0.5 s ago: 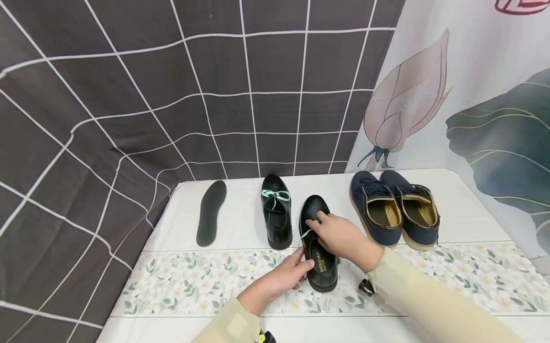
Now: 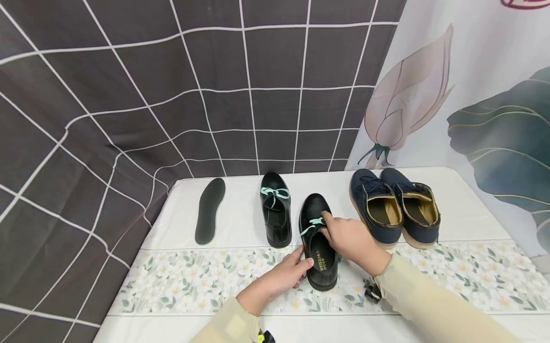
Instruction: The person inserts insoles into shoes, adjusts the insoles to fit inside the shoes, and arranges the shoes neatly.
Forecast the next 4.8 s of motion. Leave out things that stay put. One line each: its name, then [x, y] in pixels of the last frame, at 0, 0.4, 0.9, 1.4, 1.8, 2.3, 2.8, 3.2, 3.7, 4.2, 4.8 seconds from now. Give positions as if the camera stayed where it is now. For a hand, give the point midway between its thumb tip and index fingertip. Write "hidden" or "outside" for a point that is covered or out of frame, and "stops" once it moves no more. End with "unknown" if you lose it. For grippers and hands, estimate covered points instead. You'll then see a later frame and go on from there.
dark insole with green edge: [209, 210] [209, 210] [209, 210] [209, 210] [211, 209] [212, 208] [214, 211] [215, 216] [212, 223] [213, 231] [211, 247]
left hand: [312, 253] [314, 252] [299, 260] [234, 214] [220, 202] [214, 199] [221, 202] [220, 206] [217, 210] [215, 216] [214, 226]

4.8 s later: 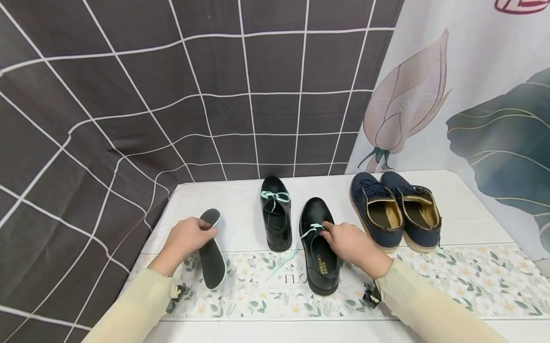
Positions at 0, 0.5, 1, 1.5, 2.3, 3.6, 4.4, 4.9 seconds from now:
black leather shoe with mint laces: [319, 246] [319, 246] [319, 245] [319, 246] [319, 235] stops
dark insole with green edge: [211, 251] [213, 272] [234, 292] [271, 299] [323, 296] [329, 283] [326, 281] [324, 269]
left hand: [214, 229] [224, 244] [249, 260] [286, 267] [323, 275] [336, 256] [336, 268] [330, 256]

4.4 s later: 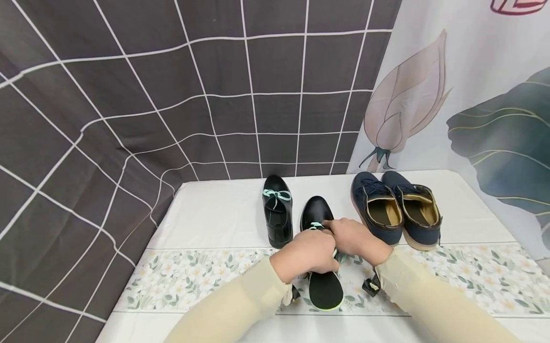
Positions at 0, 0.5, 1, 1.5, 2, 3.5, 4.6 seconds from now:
dark insole with green edge: [324, 274] [322, 264] [324, 266] [324, 265] [322, 266] [325, 266] [327, 252]
left hand: [335, 264] [330, 253] [334, 250] [335, 266] [332, 268] [337, 253] [335, 267]

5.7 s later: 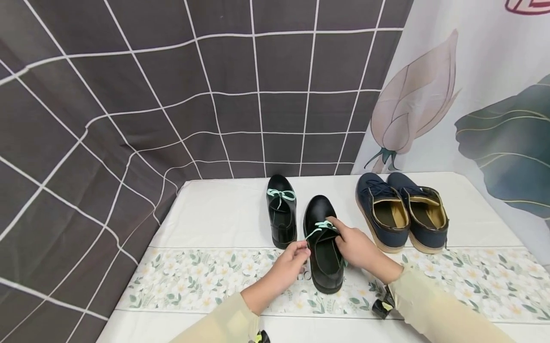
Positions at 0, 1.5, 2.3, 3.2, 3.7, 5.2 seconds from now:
black leather shoe with mint laces: [323, 244] [301, 237] [267, 235] [246, 220] [247, 214] [250, 213]
dark insole with green edge: [326, 258] [306, 262] [272, 257] [249, 237] [250, 229] hidden
left hand: [311, 247] [292, 246] [261, 244] [240, 228] [242, 218] [241, 210]
right hand: [336, 226] [315, 220] [279, 217] [258, 206] [258, 198] [258, 209]

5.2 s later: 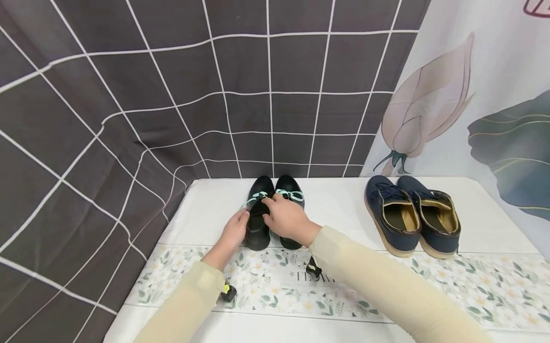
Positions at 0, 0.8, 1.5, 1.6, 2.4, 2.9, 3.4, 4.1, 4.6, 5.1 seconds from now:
black leather shoe with mint laces: [290, 205] [290, 205] [290, 205] [290, 205] [290, 205] [295, 215] stops
left hand: [249, 210] [246, 209] [257, 210] [260, 211] [279, 218] stops
right hand: [267, 208] [318, 211] [358, 207] [368, 205] [419, 225] stops

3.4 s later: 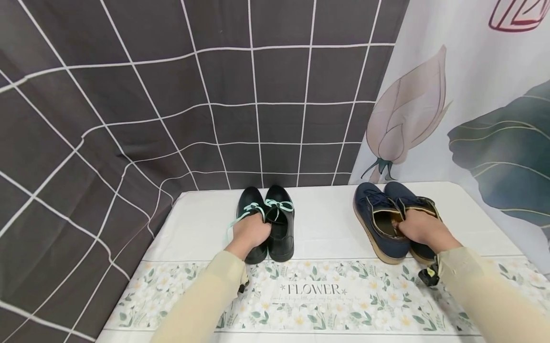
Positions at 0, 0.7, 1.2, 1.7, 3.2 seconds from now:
black leather shoe with mint laces: [252, 219] [251, 220] [251, 220] [251, 219] [268, 221]
black leather shoe with mint laces: [279, 223] [279, 223] [279, 223] [279, 223] [297, 226]
pair of navy shoes with tan soles: [400, 221] [400, 222] hidden hidden [345, 222]
left hand: [268, 226] [269, 225] [268, 226] [268, 226] [285, 226]

